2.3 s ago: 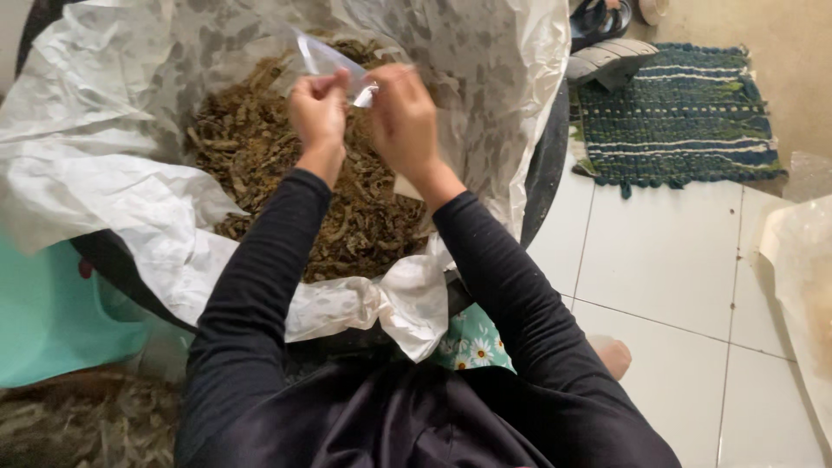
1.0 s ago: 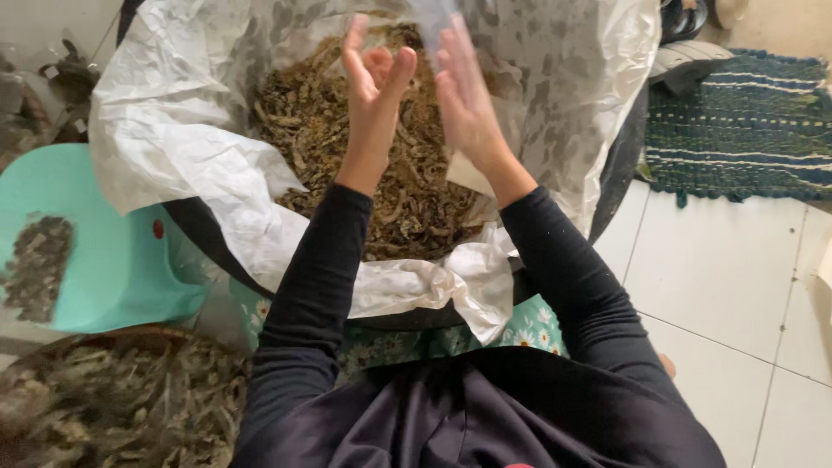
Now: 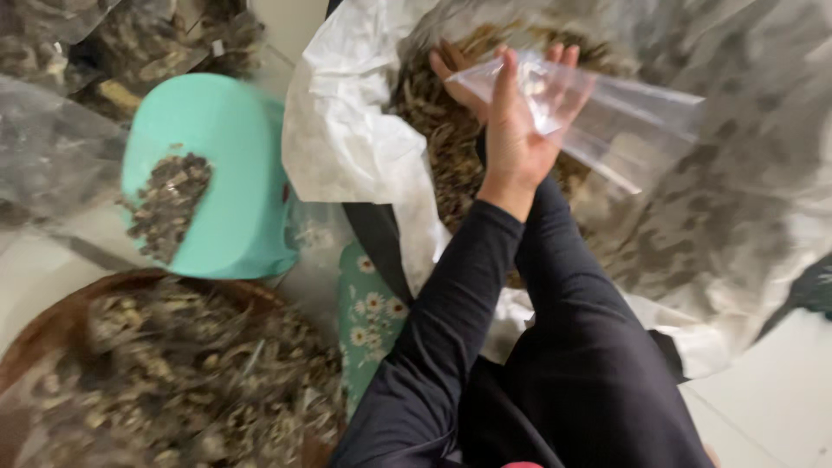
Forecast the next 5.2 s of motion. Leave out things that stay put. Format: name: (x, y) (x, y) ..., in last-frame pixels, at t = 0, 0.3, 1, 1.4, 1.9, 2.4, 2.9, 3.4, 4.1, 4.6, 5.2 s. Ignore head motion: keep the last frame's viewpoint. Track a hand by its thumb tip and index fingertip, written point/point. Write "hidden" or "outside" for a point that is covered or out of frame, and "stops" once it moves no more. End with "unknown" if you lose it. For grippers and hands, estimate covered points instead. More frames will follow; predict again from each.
small clear plastic bag: (585, 110) (588, 114) (496, 74) (485, 60) (479, 64) (483, 64) (491, 54) (495, 39) (491, 55) (467, 48) (475, 45)
handful of dried brown strips: hidden hidden hidden (559, 147) (577, 92) (605, 8) (605, 10) hidden hidden hidden hidden
left hand: (504, 68)/(527, 48) (501, 67)/(535, 50) (424, 63)/(430, 51) (408, 65)/(420, 64) (402, 71)/(421, 70) (411, 76)/(433, 70) (421, 77)/(440, 66) (423, 59)/(465, 31) (431, 63)/(473, 38) (409, 41)/(435, 17) (417, 35)/(443, 20)
right hand: (453, 112)/(454, 60) (493, 111)/(505, 52) (506, 261)/(481, 250) (538, 164)/(553, 130) unknown

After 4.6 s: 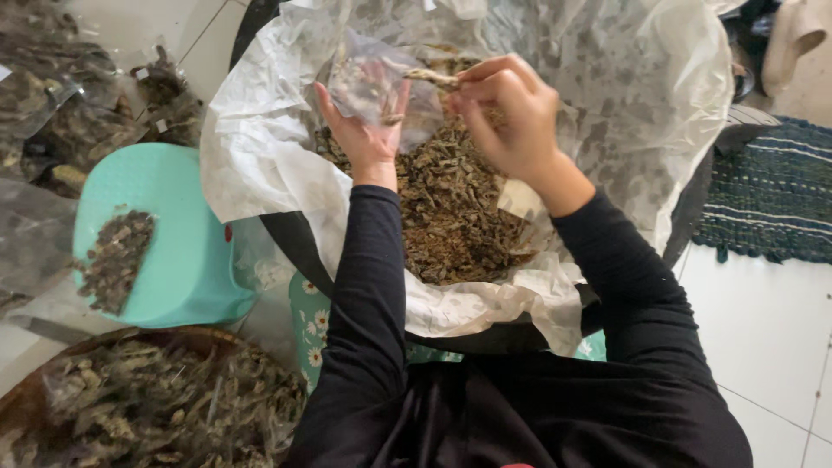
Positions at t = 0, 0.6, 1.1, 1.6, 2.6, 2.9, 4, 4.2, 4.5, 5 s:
small clear plastic bag: (377, 88) (387, 86) (386, 91) (382, 94) (396, 87) (397, 91) (375, 89) (383, 90) (384, 89) (392, 92)
handful of dried brown strips: hidden hidden hidden hidden (494, 43) (473, 11) hidden hidden hidden hidden
left hand: (324, 90)/(345, 69) (335, 86)/(355, 71) (329, 89)/(354, 72) (321, 96)/(349, 79) (334, 111)/(362, 89) (335, 108)/(362, 85) (327, 87)/(347, 77) (327, 94)/(347, 73) (325, 103)/(350, 82) (340, 101)/(366, 86)
right hand: (461, 91)/(471, 88) outside (504, 1)/(487, 9) (389, 152)/(411, 122) (487, 18)/outside (439, 26)/(456, 3) (445, 158)/(469, 158) (430, 225)/(438, 186) (469, 153)/(464, 149) (409, 39)/(414, 26)

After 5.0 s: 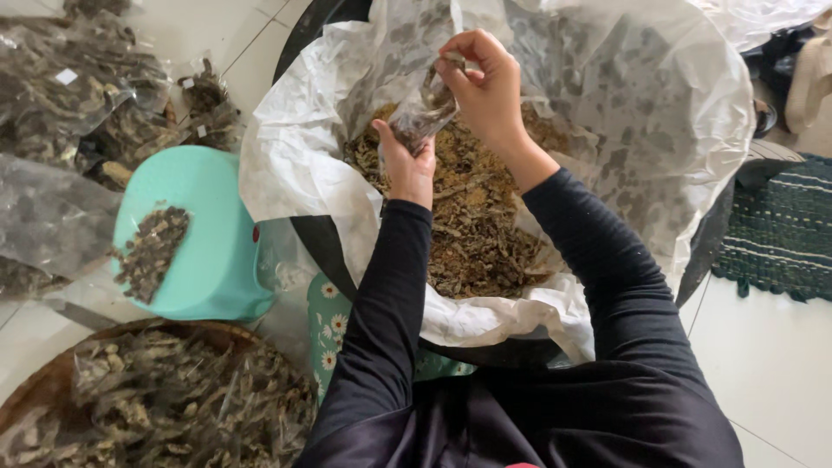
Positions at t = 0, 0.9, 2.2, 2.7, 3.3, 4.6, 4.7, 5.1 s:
small clear plastic bag: (419, 110) (420, 104) (162, 405) outside hidden hidden hidden hidden
small clear plastic bag: hidden hidden hidden hidden (564, 199) (504, 130) (520, 129) (552, 88)
left hand: (369, 116)/(395, 103) (378, 105)/(396, 91) (133, 464)/(140, 426) outside (516, 234)/(530, 217) (507, 151)/(483, 118) (507, 148)/(497, 93) (545, 177)/(536, 117)
right hand: (440, 62)/(446, 51) (467, 96)/(464, 76) (496, 180)/(482, 165) (507, 178)/(493, 160) (635, 120)/(658, 95) (533, 158)/(534, 123) (534, 160)/(535, 129) (538, 144)/(559, 98)

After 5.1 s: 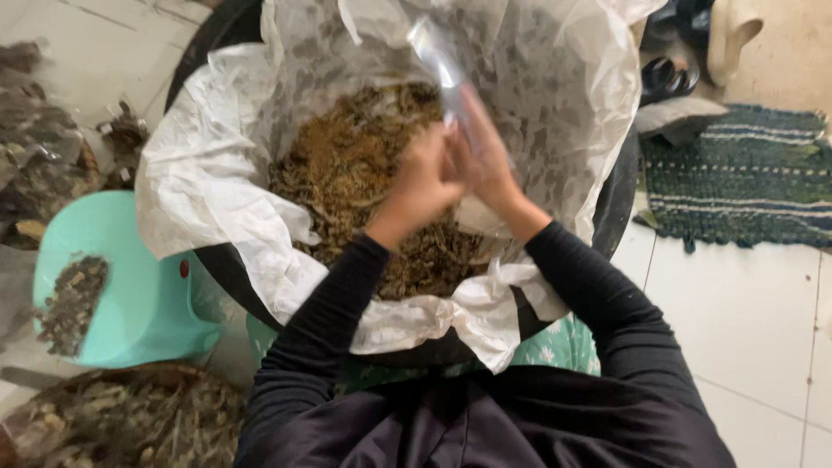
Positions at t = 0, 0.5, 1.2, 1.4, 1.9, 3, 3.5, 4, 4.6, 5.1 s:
small clear plastic bag: (449, 81) (350, 126) (305, 119) (308, 121) (310, 125) (333, 116) (317, 120) (306, 127) (316, 118) (328, 116)
handful of dried brown strips: hidden hidden hidden hidden (362, 241) (367, 86) hidden hidden hidden hidden
handful of dried brown strips: hidden hidden hidden hidden hidden hidden hidden hidden (405, 229) (385, 69)
left hand: (464, 168)/(443, 111) (330, 106)/(347, 86) (208, 127)/(211, 104) (210, 126)/(218, 101) (219, 130)/(231, 108) (274, 126)/(304, 128) (270, 131)/(303, 125) (259, 144)/(291, 120) (257, 136)/(289, 115) (270, 124)/(305, 108)
right hand: (452, 136)/(463, 89) (362, 138)/(343, 99) (382, 207)/(374, 192) (382, 213)/(371, 194) (376, 256)/(365, 236) (386, 95)/(371, 73) unknown

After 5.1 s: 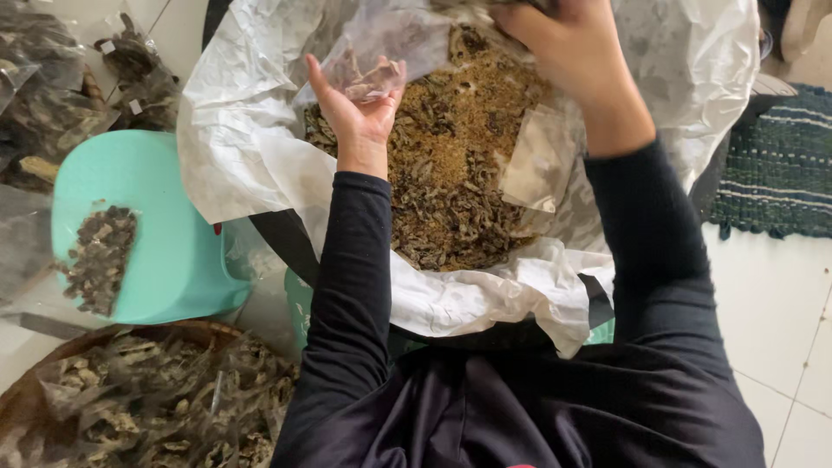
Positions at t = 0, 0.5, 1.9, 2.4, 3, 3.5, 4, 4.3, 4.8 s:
small clear plastic bag: (374, 57) (347, 53) (374, 50) (377, 41) (367, 40) (367, 56) (372, 66) (373, 65) (366, 60)
left hand: (308, 61)/(345, 44) (280, 70)/(317, 45) (314, 61)/(358, 47) (327, 66)/(360, 47) (319, 65)/(326, 31) (318, 56)/(344, 40) (317, 59)/(341, 41) (323, 54)/(349, 37) (304, 73)/(333, 53)
right hand: (496, 17)/(483, 15) (421, 190)/(403, 146) outside (401, 2)/outside (421, 64)/(434, 31) (458, 87)/(416, 91) (448, 231)/(481, 185) (416, 240)/(396, 205) (445, 36)/(453, 14)

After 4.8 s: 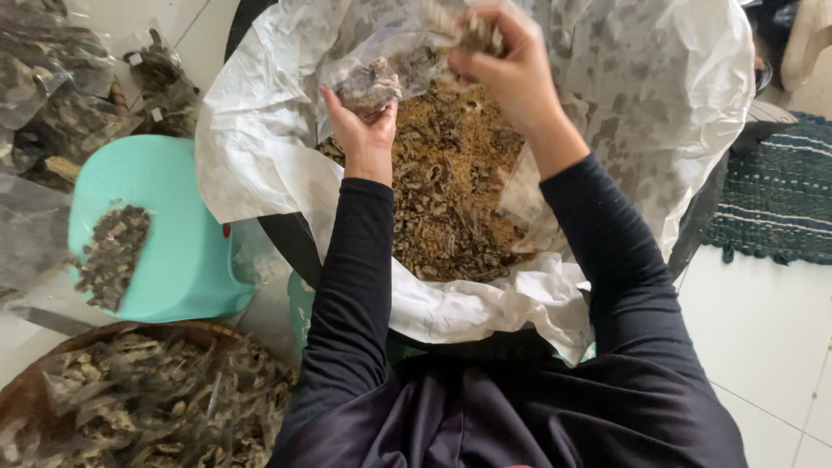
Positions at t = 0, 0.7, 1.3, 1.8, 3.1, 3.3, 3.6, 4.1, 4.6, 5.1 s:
small clear plastic bag: (377, 78) (385, 65) (403, 67) (383, 74) (426, 69) (418, 67) (414, 73) (425, 75) (427, 71) (384, 85)
handful of dried brown strips: (468, 35) (442, 61) hidden hidden hidden hidden hidden hidden hidden hidden
left hand: (318, 88)/(346, 71) (340, 59)/(367, 42) (370, 64)/(399, 47) (352, 66)/(364, 51) (405, 67)/(426, 58) (371, 71)/(401, 53) (368, 77)/(401, 55) (387, 66)/(422, 53) (388, 65)/(423, 49) (347, 91)/(374, 68)
right hand: (452, 56)/(460, 36) (433, 81)/(437, 68) (451, 71)/(444, 50) (450, 182)/(425, 164) (476, 82)/(467, 40) (478, 83)/(468, 46) (485, 76)/(472, 61) (489, 97)/(465, 76) (485, 63)/(493, 59) (513, 111)/(522, 91)

